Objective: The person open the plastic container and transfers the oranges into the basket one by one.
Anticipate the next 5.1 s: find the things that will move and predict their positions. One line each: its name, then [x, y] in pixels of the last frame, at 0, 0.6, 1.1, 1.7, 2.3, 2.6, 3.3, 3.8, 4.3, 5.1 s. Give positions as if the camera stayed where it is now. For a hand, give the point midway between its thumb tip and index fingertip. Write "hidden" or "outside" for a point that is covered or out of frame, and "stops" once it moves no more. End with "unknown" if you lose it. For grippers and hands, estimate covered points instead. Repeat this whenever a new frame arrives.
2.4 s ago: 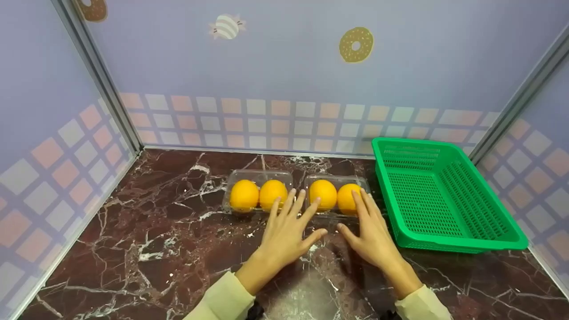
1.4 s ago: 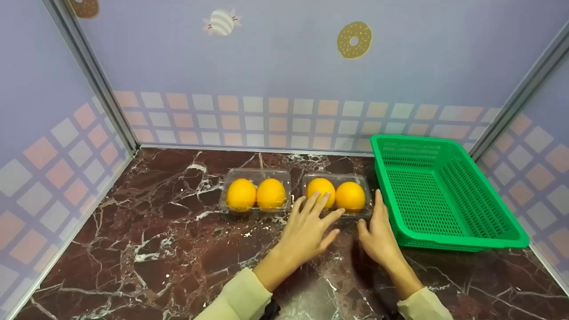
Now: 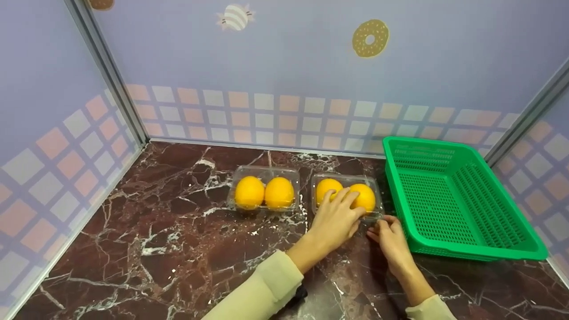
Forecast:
left hand: [357, 212] [361, 209] [360, 208] [356, 207] [358, 207] [358, 207] [358, 205] [359, 205] [353, 206] [335, 207]

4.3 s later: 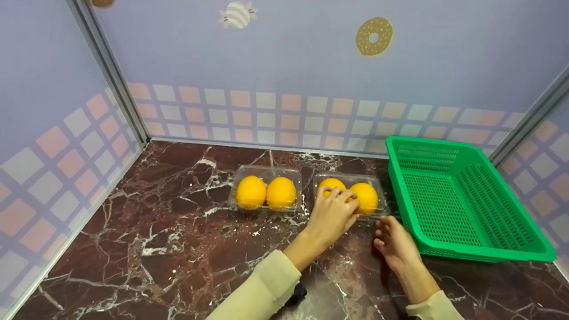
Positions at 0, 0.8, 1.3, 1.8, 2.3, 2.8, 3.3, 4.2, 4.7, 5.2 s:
left hand: [356, 206] [338, 207] [325, 206] [316, 207] [316, 214] [320, 213] stops
right hand: [378, 215] [377, 216] [378, 216] [378, 215] [383, 220] [378, 217] [348, 219] [339, 214] stops

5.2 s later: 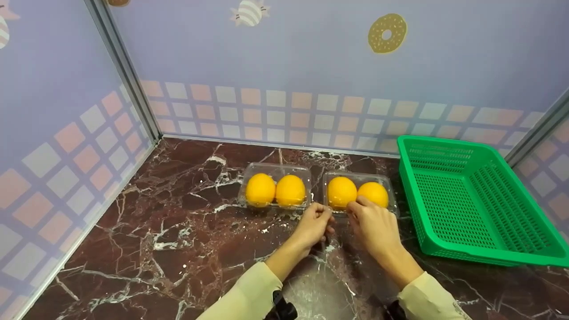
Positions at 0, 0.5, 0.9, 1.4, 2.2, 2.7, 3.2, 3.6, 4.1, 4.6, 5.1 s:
right hand: [347, 211] [348, 210] [348, 209] [347, 209] [347, 207] [350, 201] [350, 192] [352, 185] [354, 189] [351, 190] [359, 188]

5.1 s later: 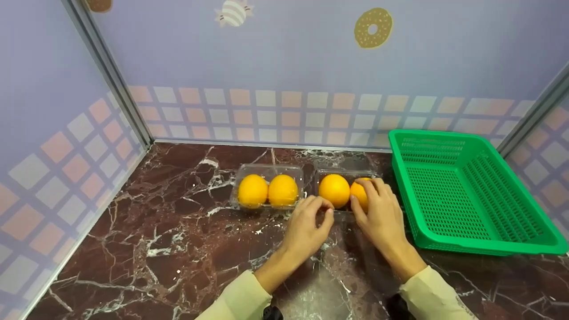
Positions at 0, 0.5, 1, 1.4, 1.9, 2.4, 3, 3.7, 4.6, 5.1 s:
left hand: [329, 207] [338, 210] [340, 215] [338, 217] [336, 219] stops

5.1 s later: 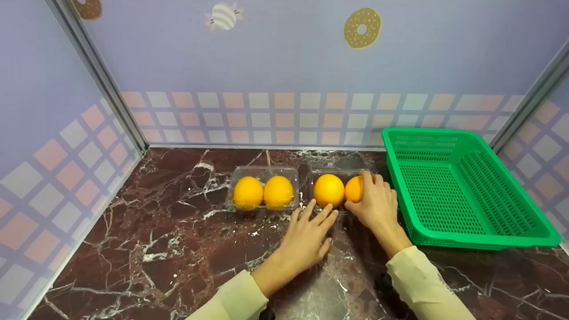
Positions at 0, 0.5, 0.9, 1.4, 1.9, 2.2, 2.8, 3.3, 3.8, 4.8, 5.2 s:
orange: [359, 189] [361, 186] [361, 184] [363, 181] [372, 171] [377, 167] [400, 165] [417, 167] [429, 181] [429, 208] [429, 212]
right hand: [351, 185] [351, 182] [351, 180] [354, 176] [362, 167] [368, 163] [391, 159] [410, 162] [420, 176] [421, 203] [420, 207]

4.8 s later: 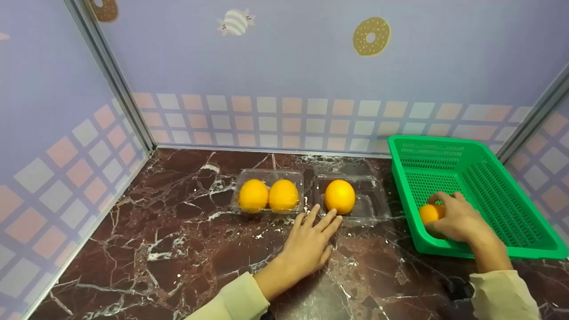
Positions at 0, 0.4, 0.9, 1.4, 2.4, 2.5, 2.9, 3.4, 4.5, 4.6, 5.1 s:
right hand: [426, 212] [426, 215] [427, 215] [429, 212] [423, 183] [419, 178] [403, 173] [379, 173] [339, 182] [337, 183] [328, 186]

